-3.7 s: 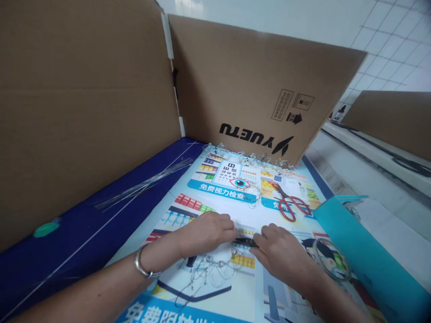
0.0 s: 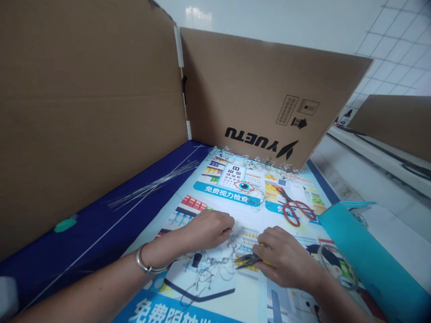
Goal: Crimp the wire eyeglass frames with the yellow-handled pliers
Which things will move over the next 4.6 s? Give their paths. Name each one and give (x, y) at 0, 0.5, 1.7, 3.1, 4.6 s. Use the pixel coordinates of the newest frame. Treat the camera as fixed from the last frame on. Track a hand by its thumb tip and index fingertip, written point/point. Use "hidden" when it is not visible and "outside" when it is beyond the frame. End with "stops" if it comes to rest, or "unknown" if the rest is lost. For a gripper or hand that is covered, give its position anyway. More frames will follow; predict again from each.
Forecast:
yellow-handled pliers: (254, 259) (251, 242) (248, 242) (250, 243) (252, 243)
left hand: (228, 229)/(226, 232) (230, 227)/(229, 231) (230, 230)/(230, 237) (233, 233)/(232, 238) (232, 230)/(231, 235)
right hand: (259, 262)/(259, 257) (255, 247)/(257, 244) (256, 246)/(258, 247) stops

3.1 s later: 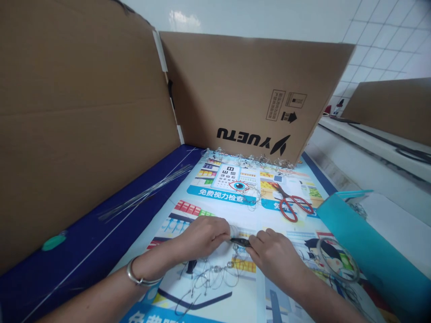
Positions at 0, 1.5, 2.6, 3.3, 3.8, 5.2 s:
yellow-handled pliers: (246, 243) (247, 243) (245, 244) (248, 242) (249, 241) (253, 232)
looped silver wire frame: (221, 257) (221, 258) (223, 260) (216, 254) (216, 248) (218, 240)
left hand: (228, 235)/(227, 240) (226, 231)/(226, 237) (228, 237)/(227, 241) (227, 230)/(229, 236) (228, 229)/(227, 236) (215, 219)/(223, 223)
right hand: (250, 248)/(255, 249) (251, 247)/(253, 248) (251, 247)/(255, 251) (252, 247)/(256, 248) (253, 247)/(256, 245) (256, 238)/(253, 227)

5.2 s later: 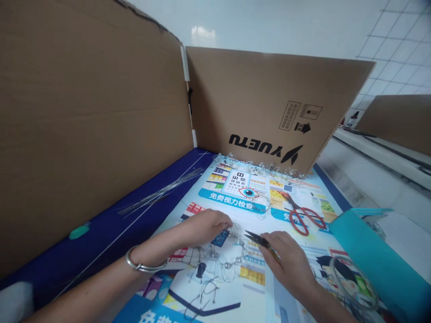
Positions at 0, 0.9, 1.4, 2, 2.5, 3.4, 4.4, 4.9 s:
yellow-handled pliers: (263, 242) (258, 247) (260, 246) (258, 246) (256, 247) (257, 247) (260, 256) (261, 251)
looped silver wire frame: (228, 247) (227, 249) (228, 250) (225, 252) stops
left hand: (226, 225)/(233, 230) (219, 232)/(232, 232) (226, 237)/(235, 229) (228, 237)/(236, 233) (227, 240)/(235, 237) (227, 239)/(232, 237) (228, 235)/(233, 240) (227, 235)/(232, 240)
right hand: (266, 249)/(263, 237) (263, 254)/(259, 242) (264, 253)/(260, 241) (262, 252)/(258, 240) (260, 253)/(256, 243) (261, 253)/(257, 242) (264, 261)/(266, 261) (265, 257)/(266, 255)

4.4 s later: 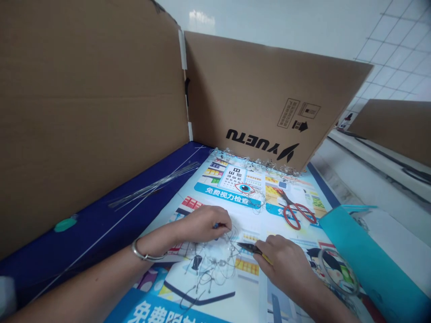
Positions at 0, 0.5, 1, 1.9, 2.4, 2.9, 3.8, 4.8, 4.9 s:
yellow-handled pliers: (255, 249) (256, 244) (256, 241) (255, 233) (255, 234) stops
looped silver wire frame: (220, 249) (222, 246) (224, 244) stops
right hand: (259, 253)/(260, 253) (260, 250)/(261, 247) (260, 247)/(261, 243) (265, 238)/(257, 228) (260, 239)/(258, 229) stops

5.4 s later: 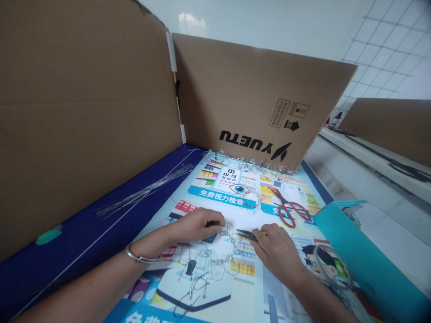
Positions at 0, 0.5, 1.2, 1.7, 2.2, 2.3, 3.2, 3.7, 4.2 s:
looped silver wire frame: (220, 246) (222, 243) (222, 238) (221, 244) (221, 239) (221, 239) (225, 236) stops
left hand: (220, 228)/(222, 230) (221, 225)/(223, 226) (218, 211)/(221, 215) (209, 197)/(214, 198) (210, 223)/(211, 222) (214, 225)/(214, 222) (217, 213)/(217, 216) (191, 239)/(194, 245) (173, 252)/(176, 257)

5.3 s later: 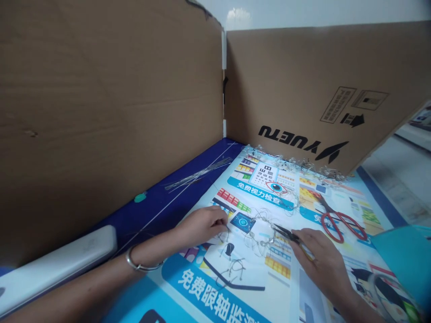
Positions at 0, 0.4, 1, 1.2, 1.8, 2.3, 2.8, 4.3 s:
yellow-handled pliers: (293, 237) (292, 237) (292, 238) (292, 237) (294, 236) (299, 233) (296, 236) (285, 247)
small silver wire piece: (226, 230) (226, 230) (225, 223) (226, 219) (225, 218) (225, 227) (225, 225) (275, 222)
left hand: (226, 227)/(225, 227) (226, 227)/(228, 232) (223, 223)/(223, 227) (223, 221)/(225, 224) (220, 219)/(227, 217) (218, 224)/(222, 229) (222, 222)/(222, 227) (271, 211)/(276, 216)
right hand: (295, 246)/(295, 232) (294, 246)/(294, 233) (294, 247)/(293, 233) (294, 246)/(293, 233) (296, 244)/(295, 232) (301, 242)/(300, 230) (300, 244)/(298, 232) (291, 250)/(278, 261)

